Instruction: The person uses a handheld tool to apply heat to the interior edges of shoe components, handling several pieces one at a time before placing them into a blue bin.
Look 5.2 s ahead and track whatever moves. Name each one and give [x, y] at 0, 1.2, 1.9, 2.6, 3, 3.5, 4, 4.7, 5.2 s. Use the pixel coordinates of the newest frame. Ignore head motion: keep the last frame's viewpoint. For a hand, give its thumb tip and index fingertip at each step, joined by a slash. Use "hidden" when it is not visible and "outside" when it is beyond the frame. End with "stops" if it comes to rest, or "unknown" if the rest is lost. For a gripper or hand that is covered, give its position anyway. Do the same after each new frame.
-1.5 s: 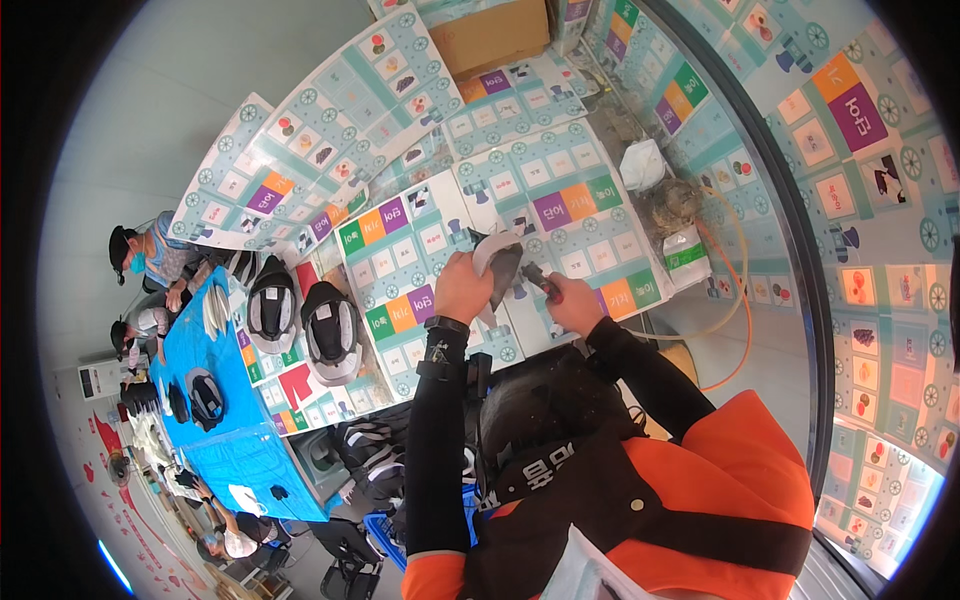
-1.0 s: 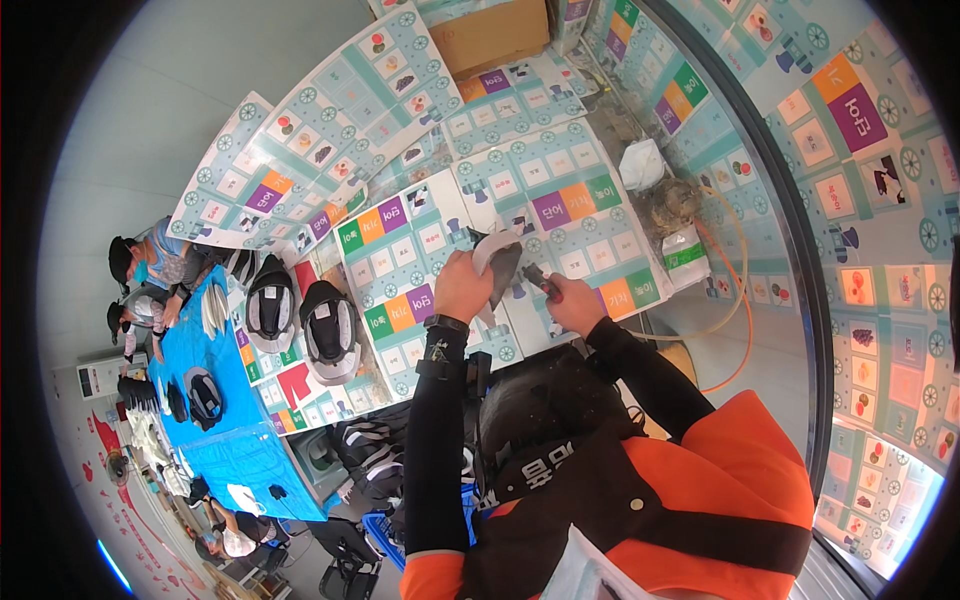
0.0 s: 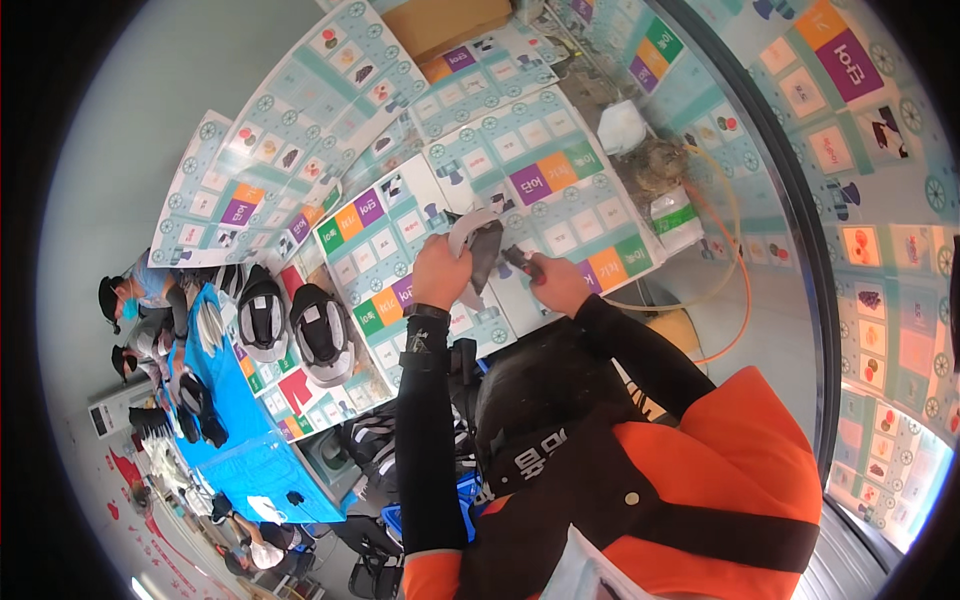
handheld spray gun with hoses: [522, 262] [516, 271] [572, 211] [552, 213] [571, 224] [571, 224] [571, 224] [571, 224] [567, 212]
black and gray shoe upper: [478, 252] [472, 250] [405, 330] [209, 421] stops
black and gray shoe upper: [321, 334] [321, 334] [321, 334] [322, 329] [372, 326] [449, 342] [448, 346] [432, 299] [464, 255]
left hand: [467, 245]/[451, 245] [459, 249]/[452, 245] [373, 369]/[377, 370] [320, 347]/[297, 349] [354, 347]/[350, 357] [418, 345]/[405, 335] [395, 334]/[403, 337] [382, 347]/[370, 329] [433, 267]/[434, 244]
right hand: [534, 277]/[534, 269] [532, 282]/[530, 276] [576, 222]/[576, 216] [528, 247]/[521, 239] [438, 299]/[425, 257] [447, 308]/[443, 295] [436, 308]/[441, 306] [468, 238]/[465, 223] [575, 227]/[578, 216]

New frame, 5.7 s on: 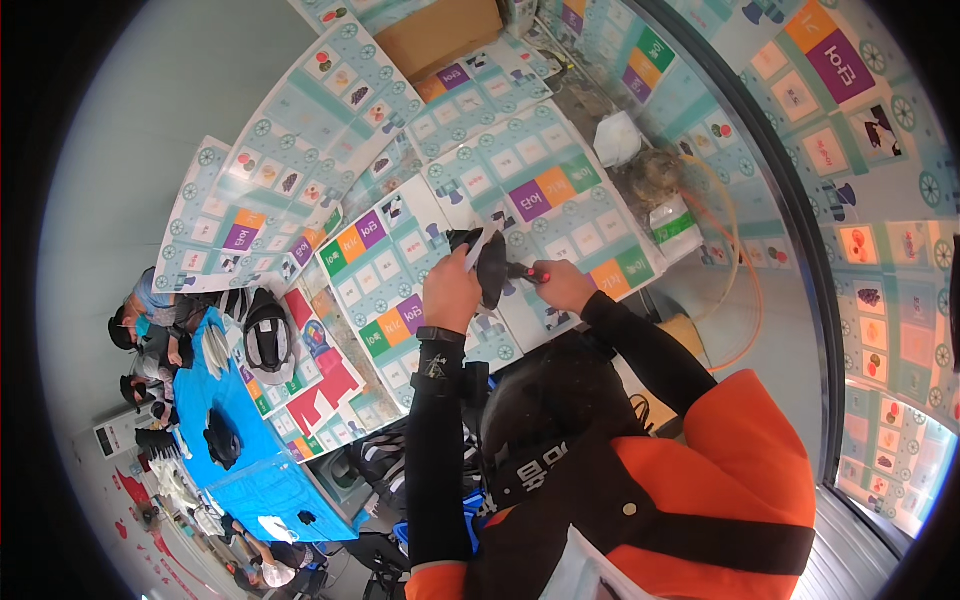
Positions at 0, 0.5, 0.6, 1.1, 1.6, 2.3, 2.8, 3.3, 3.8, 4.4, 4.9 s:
handheld spray gun with hoses: [526, 273] [525, 274] [526, 276] [519, 278] [521, 286] [522, 271] [528, 265] [526, 297] [565, 215] [574, 225] [574, 225]
black and gray shoe upper: [486, 265] [481, 268] [483, 268] [482, 269] [482, 274] [482, 270] [484, 266] [482, 269] [338, 399] [248, 400] [193, 398]
black and gray shoe upper: [269, 334] [269, 334] [269, 334] [269, 334] [269, 334] [269, 334] [269, 334] [269, 334] [269, 334] [258, 333] [288, 355]
left hand: [467, 267]/[466, 247] [468, 274]/[462, 253] [469, 275]/[462, 254] [463, 285]/[460, 257] [463, 286]/[460, 261] [466, 279]/[463, 255] [469, 277]/[466, 254] [462, 282]/[454, 262] [336, 468]/[329, 467] [267, 346]/[240, 342] [277, 360]/[273, 365]
right hand: [541, 287]/[535, 283] [542, 283]/[536, 282] [542, 281]/[539, 281] [536, 281]/[532, 282] [541, 292]/[535, 294] [540, 283]/[534, 280] [545, 279]/[543, 270] [546, 305]/[539, 299] [581, 226]/[573, 200] [637, 280]/[633, 270] [552, 291]/[545, 282]

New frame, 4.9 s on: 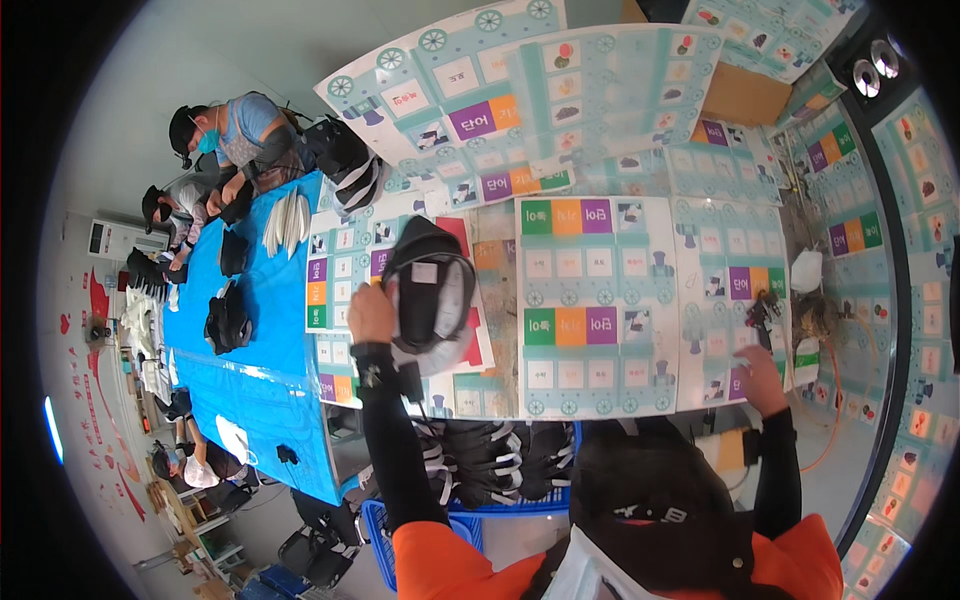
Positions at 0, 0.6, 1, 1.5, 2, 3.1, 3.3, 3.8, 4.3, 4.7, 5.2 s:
handheld spray gun with hoses: [762, 319] [762, 319] [762, 319] [762, 319] [762, 319] [712, 350] [704, 351] [701, 353] [695, 357] [687, 370] [701, 352]
black and gray shoe upper: [430, 292] [487, 370] [652, 386] [653, 410] [696, 407] [743, 350] [755, 352] [755, 358] [756, 361] [761, 363] [768, 361]
left hand: [392, 287]/[378, 289] [441, 360]/[420, 335] [581, 379]/[574, 346] [598, 395]/[595, 391] [619, 357]/[614, 334] [666, 330]/[669, 305] [678, 327]/[672, 317] [664, 338]/[670, 310] [660, 341]/[667, 312] [664, 337]/[669, 309] [675, 328]/[679, 305]
right hand: [743, 369]/[741, 358] [675, 361]/[670, 356] [648, 347]/[643, 322] [646, 375]/[643, 371] [671, 357]/[660, 337] [713, 361]/[702, 349] [703, 359]/[696, 358] [702, 359]/[697, 359] [694, 363]/[691, 360] [693, 377]/[688, 369] [706, 365]/[703, 361]

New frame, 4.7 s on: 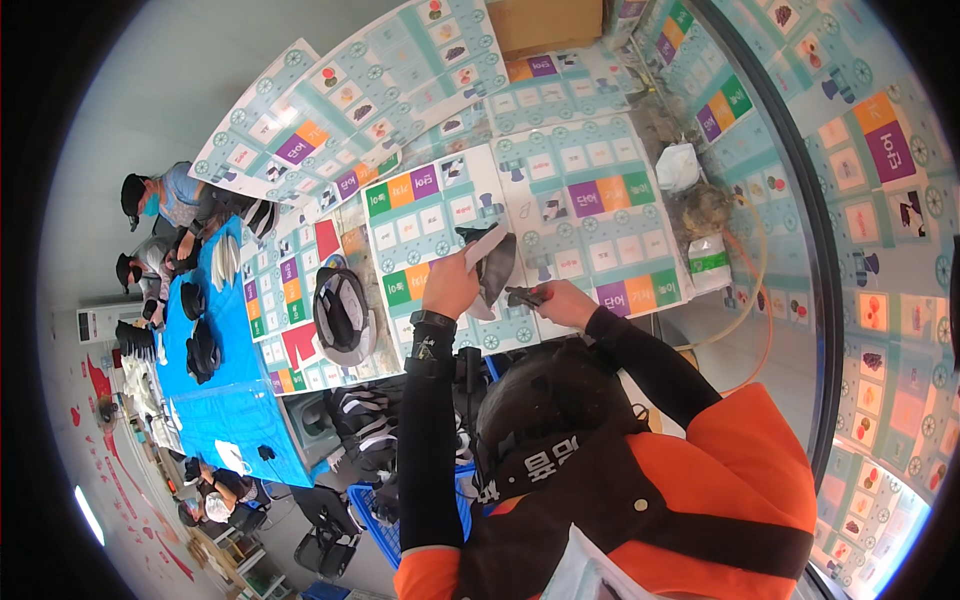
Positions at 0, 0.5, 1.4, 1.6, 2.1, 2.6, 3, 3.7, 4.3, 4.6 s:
handheld spray gun with hoses: [525, 297] [533, 276] [541, 271] [522, 295] [631, 211] [623, 226] [623, 226] [623, 226] [623, 226] [621, 214]
black and gray shoe upper: [490, 265] [494, 260] [495, 259] [487, 261] [206, 332] [188, 306] stops
black and gray shoe upper: [343, 313] [343, 313] [343, 313] [343, 313] [343, 313] [350, 310] [462, 339] [466, 345] [438, 291] [477, 264]
left hand: [470, 268]/[474, 242] [479, 257]/[485, 236] [484, 254]/[483, 244] [470, 259]/[462, 255] [280, 376]/[258, 366] [331, 319]/[326, 319] [443, 353]/[424, 337] [425, 320]/[438, 321] [406, 335]/[399, 312] [460, 281]/[449, 251]
right hand: [539, 303]/[537, 297] [548, 288]/[548, 285] [554, 285]/[554, 279] [538, 304]/[537, 298] [634, 235]/[637, 211] [548, 269]/[541, 256] [457, 303]/[453, 292] [464, 303]/[465, 306] [496, 245]/[488, 228] [600, 248]/[605, 223]

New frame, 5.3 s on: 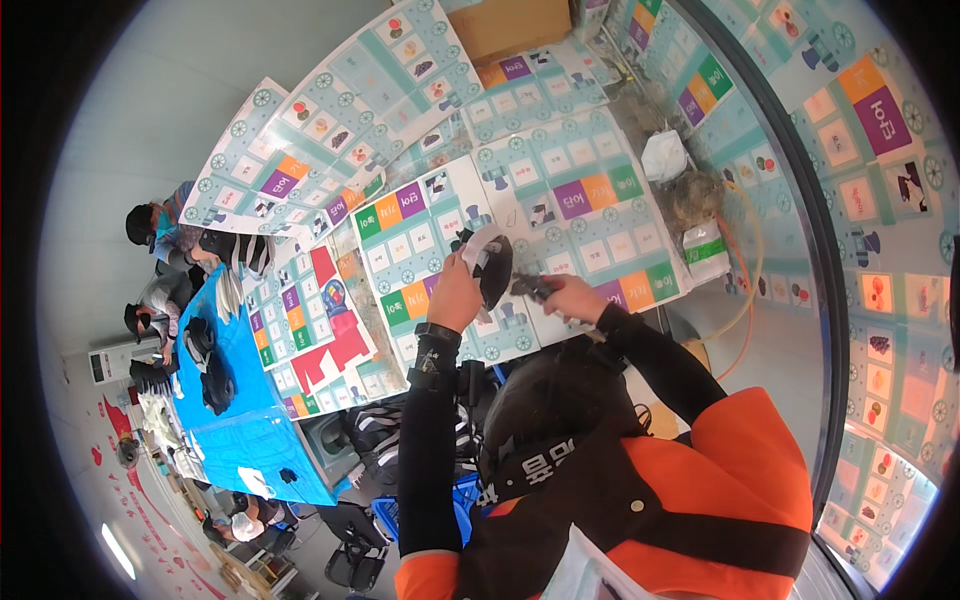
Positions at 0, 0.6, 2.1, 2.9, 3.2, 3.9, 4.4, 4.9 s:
handheld spray gun with hoses: [531, 288] [528, 290] [523, 285] [530, 301] [527, 298] [590, 233] hidden hidden
black and gray shoe upper: [487, 265] [484, 271] [489, 268] [490, 267] [465, 281] [193, 413] hidden hidden
left hand: [472, 281]/[463, 249] [466, 288]/[460, 256] [473, 278]/[471, 248] [472, 280]/[470, 249] [440, 302]/[431, 277] [284, 442]/[292, 433] [556, 435]/[556, 436] [496, 404]/[490, 400]
right hand: [548, 309]/[539, 293] [540, 301]/[537, 299] [542, 299]/[538, 293] [545, 308]/[544, 305] [541, 309]/[539, 304] [574, 231]/[564, 221] [450, 404]/[445, 401] [459, 410]/[455, 407]

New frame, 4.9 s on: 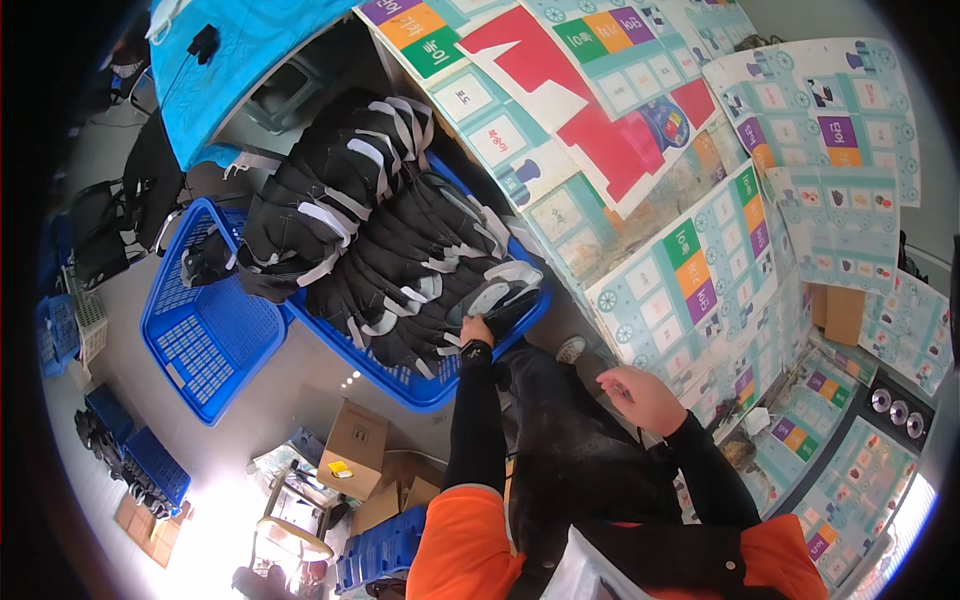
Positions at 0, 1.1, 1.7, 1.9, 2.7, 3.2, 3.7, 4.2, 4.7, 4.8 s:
handheld spray gun with hoses: hidden [724, 414] [724, 414] [724, 414] [730, 404] [737, 409] [739, 411] [749, 410] [739, 410] [738, 413]
black and gray shoe upper: [502, 297] [850, 498] [840, 498] [855, 495] [824, 463] [829, 468] [830, 473] stops
left hand: [482, 326]/[480, 314] [702, 367]/[714, 351] [728, 345]/[722, 350] [770, 363]/[772, 335] [763, 375]/[764, 355] [770, 377]/[764, 365] [771, 386]/[768, 364] stops
right hand: [611, 394]/[606, 382] [719, 374]/[732, 358] [745, 374]/[742, 365] [774, 390]/[796, 374] [712, 405]/[725, 406] [721, 419]/[717, 403] [726, 415]/[720, 409] [734, 413]/[730, 406] [724, 417]/[721, 409] [724, 421]/[719, 411]

